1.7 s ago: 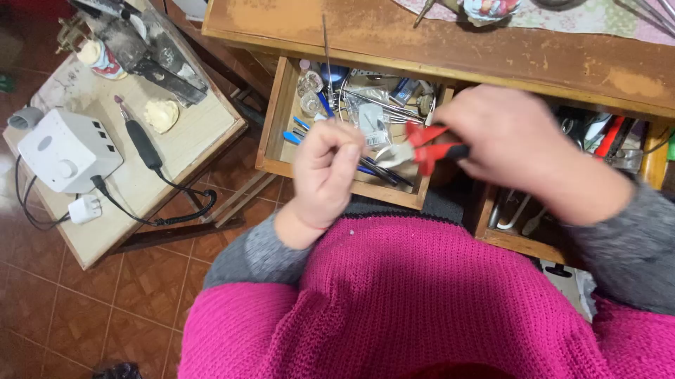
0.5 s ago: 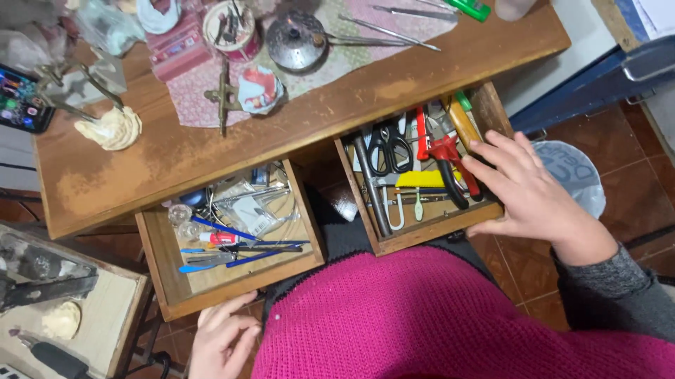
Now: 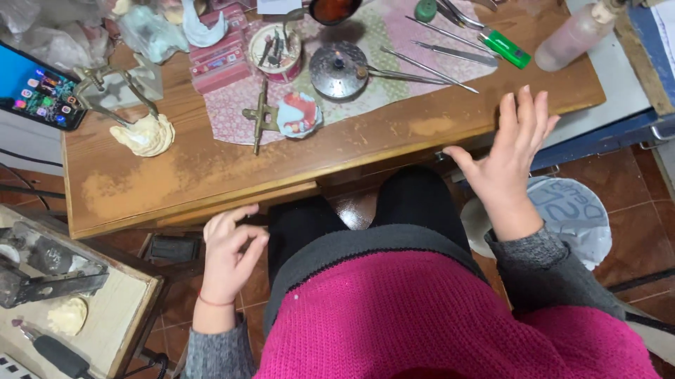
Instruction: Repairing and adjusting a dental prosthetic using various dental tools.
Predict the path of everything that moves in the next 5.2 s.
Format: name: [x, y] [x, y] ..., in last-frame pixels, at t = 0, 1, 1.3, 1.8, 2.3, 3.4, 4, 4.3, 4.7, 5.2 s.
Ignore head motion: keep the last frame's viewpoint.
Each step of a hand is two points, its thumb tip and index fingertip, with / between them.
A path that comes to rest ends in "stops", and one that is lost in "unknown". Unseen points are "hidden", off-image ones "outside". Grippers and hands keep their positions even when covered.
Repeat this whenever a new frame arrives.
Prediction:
steel dental pliers: [464, 13] [464, 29] [464, 32] [360, 80] [288, 111] [296, 176] [285, 177] [287, 177] [298, 176] [314, 189]
thin metal wire: hidden hidden hidden [287, 132] hidden [244, 166] [265, 172] [269, 172] [282, 172] [301, 189]
left hand: [265, 239]/[262, 237] [268, 195]/[261, 191] [269, 188]/[265, 185] [278, 147]/[277, 141] [263, 150]/[259, 137] [245, 175]/[238, 173] [254, 179]/[243, 182] [257, 180]/[246, 184] [269, 183]/[261, 170] [280, 196]/[276, 188]
right hand: [446, 150]/[508, 97] [483, 28]/[484, 29] [486, 28]/[489, 26] [375, 106]/[369, 125] [282, 149]/[281, 143] [305, 181]/[291, 172] [307, 182]/[282, 176] [308, 182]/[284, 177] [318, 178]/[300, 184] [329, 191]/[324, 202]

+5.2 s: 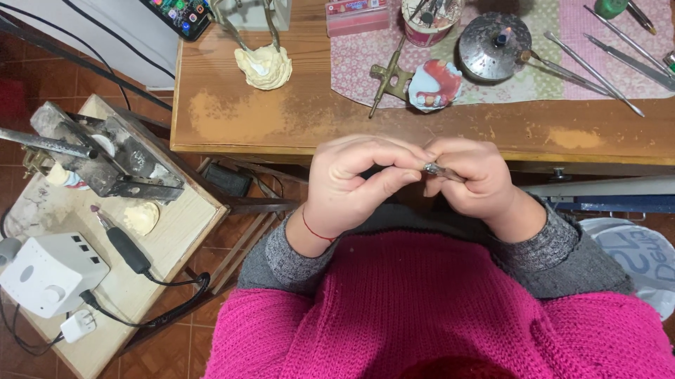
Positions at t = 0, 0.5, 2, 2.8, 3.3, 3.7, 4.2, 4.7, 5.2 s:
steel dental pliers: [441, 172] [440, 167] [441, 178] [553, 119] [564, 114] stops
thin metal wire: [424, 167] [430, 169] [423, 175] [420, 139] [438, 149] [448, 127] [441, 143] [444, 145] [445, 103]
left hand: [415, 172]/[414, 163] [424, 173]/[419, 164] [418, 178]/[417, 170] [414, 147]/[410, 140] [434, 159]/[431, 154] [429, 141]/[427, 134] [435, 142]/[432, 137] [436, 146]/[433, 142] [422, 117]/[424, 77]
right hand: [441, 175]/[434, 186] [423, 154]/[431, 159] [444, 179]/[439, 182] [556, 133]/[577, 129] [447, 157]/[449, 153] [463, 126]/[461, 116] [451, 145]/[462, 125] [454, 146]/[454, 142] [454, 104]/[456, 102]

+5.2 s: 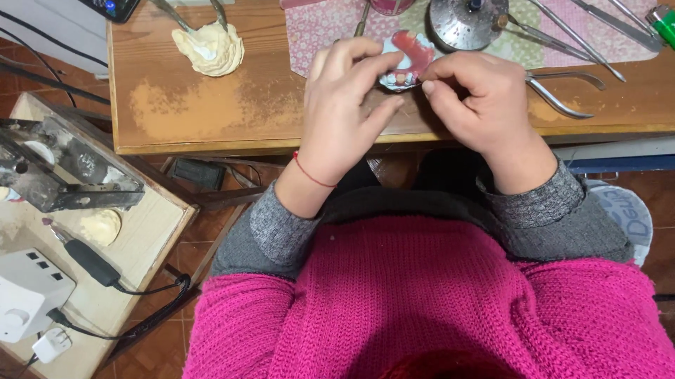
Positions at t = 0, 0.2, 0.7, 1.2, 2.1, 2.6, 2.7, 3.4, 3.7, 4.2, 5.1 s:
steel dental pliers: [548, 89] [548, 89] [548, 89] [548, 89] [548, 89] [548, 89] [548, 89] [548, 89] [548, 89] [548, 89] [567, 97]
thin metal wire: [421, 81] [418, 81] [416, 81] [417, 77] [420, 79] [422, 80] [421, 80] [421, 85] [453, 77] [466, 163] hidden
left hand: [396, 100]/[395, 54] [405, 100]/[405, 63] [406, 90]/[405, 69] [407, 90]/[405, 69] [409, 90]/[408, 69] [408, 91]/[409, 69] [409, 91]/[409, 68] [415, 88]/[412, 66] [422, 86]/[411, 59] [473, 161]/[487, 145] [430, 126]/[435, 120]
right hand: [432, 83]/[433, 80] [429, 81]/[433, 81] [431, 80]/[428, 77] [430, 77]/[426, 69] [431, 77]/[425, 66] [433, 79]/[430, 64] [433, 78]/[430, 64] [429, 84]/[433, 79] [463, 76]/[465, 72] [474, 142]/[447, 136] [560, 126]/[564, 127]

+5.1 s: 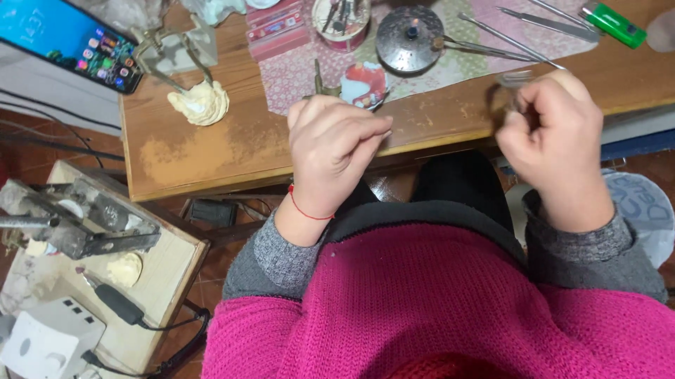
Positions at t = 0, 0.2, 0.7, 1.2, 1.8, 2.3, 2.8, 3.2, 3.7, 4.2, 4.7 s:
steel dental pliers: [512, 89] [498, 81] [402, 90] [388, 83] [377, 142] [375, 143] [375, 143] [374, 144] [379, 143] [380, 144] [382, 156]
thin metal wire: hidden hidden hidden [369, 136] [350, 131] [347, 128] [347, 128] [347, 129] [355, 130] [355, 130] [355, 146]
left hand: [385, 132]/[384, 126] [379, 134]/[381, 126] [363, 138]/[363, 128] [367, 142]/[352, 142] [337, 139]/[332, 139] [338, 135]/[333, 137] [339, 136]/[334, 135] [339, 136]/[334, 135] [347, 141]/[344, 129] [347, 141]/[350, 125] [346, 151]/[353, 141]
right hand: [511, 115]/[516, 115] [479, 106]/[455, 122] [380, 134]/[379, 128] [379, 133]/[380, 135] [401, 178]/[359, 161] [400, 173]/[367, 162] [399, 171]/[369, 163] [399, 169]/[372, 163] [403, 162]/[381, 162] [402, 162]/[382, 163] [403, 178]/[391, 186]

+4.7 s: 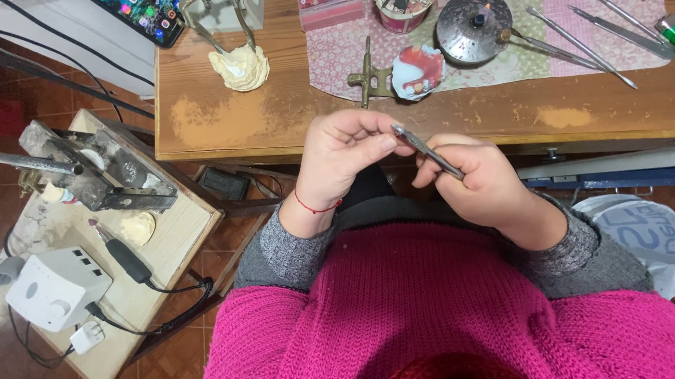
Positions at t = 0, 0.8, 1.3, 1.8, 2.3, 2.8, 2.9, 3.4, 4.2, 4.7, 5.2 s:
steel dental pliers: [426, 151] [437, 160] [426, 167] [425, 173] [486, 113] [580, 90] [583, 91] [593, 86] stops
thin metal wire: [397, 136] [405, 150] [390, 153] [389, 165] [398, 132] [413, 126] [415, 126] [433, 136] [426, 87] [422, 98] [425, 139]
left hand: [387, 140]/[396, 130] [395, 154]/[400, 144] [387, 160]/[386, 155] [387, 171]/[386, 174] [392, 137]/[393, 138] [402, 127]/[403, 124] [403, 128]/[404, 124] [425, 138]/[431, 141] [411, 99]/[418, 80] [410, 108]/[409, 101] [415, 146]/[416, 138]
right hand: [440, 177]/[426, 183] [448, 185]/[443, 199] [447, 189]/[434, 195] [453, 189]/[444, 195] [493, 149]/[490, 140] [586, 114]/[606, 113] [589, 117]/[607, 113] [432, 153]/[443, 130] [434, 76]/[449, 73] [429, 109]/[437, 96] [436, 140]/[434, 137]

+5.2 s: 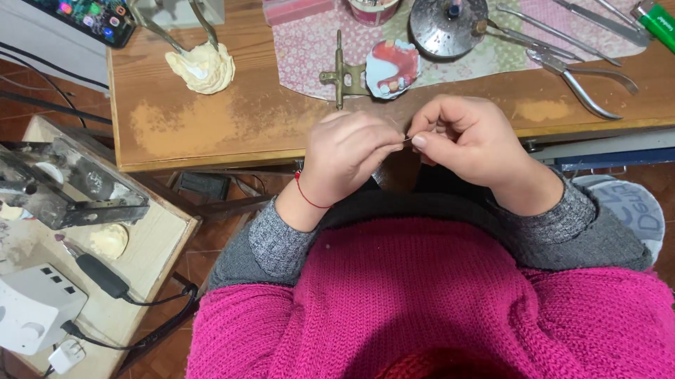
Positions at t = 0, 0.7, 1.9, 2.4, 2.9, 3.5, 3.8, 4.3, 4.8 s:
thin metal wire: [407, 139] [416, 94] [402, 89] [408, 106] [410, 104] [409, 105] [409, 104] [409, 104] [406, 100]
denture model on brass articulator: [389, 68] [389, 73] [383, 72] [391, 73] [392, 71] [390, 73] [390, 73] [393, 71] [411, 69]
left hand: [397, 147]/[397, 139] [390, 110]/[382, 83] [394, 105]/[386, 84] [401, 108]/[389, 82] [401, 110]/[391, 85] stops
right hand: [418, 139]/[416, 135] [429, 87]/[441, 88] [403, 94]/[408, 80] [416, 102]/[418, 77] [415, 104]/[415, 86] [415, 104]/[416, 86] [413, 104]/[417, 88] [414, 103]/[420, 92] [410, 98]/[417, 90]

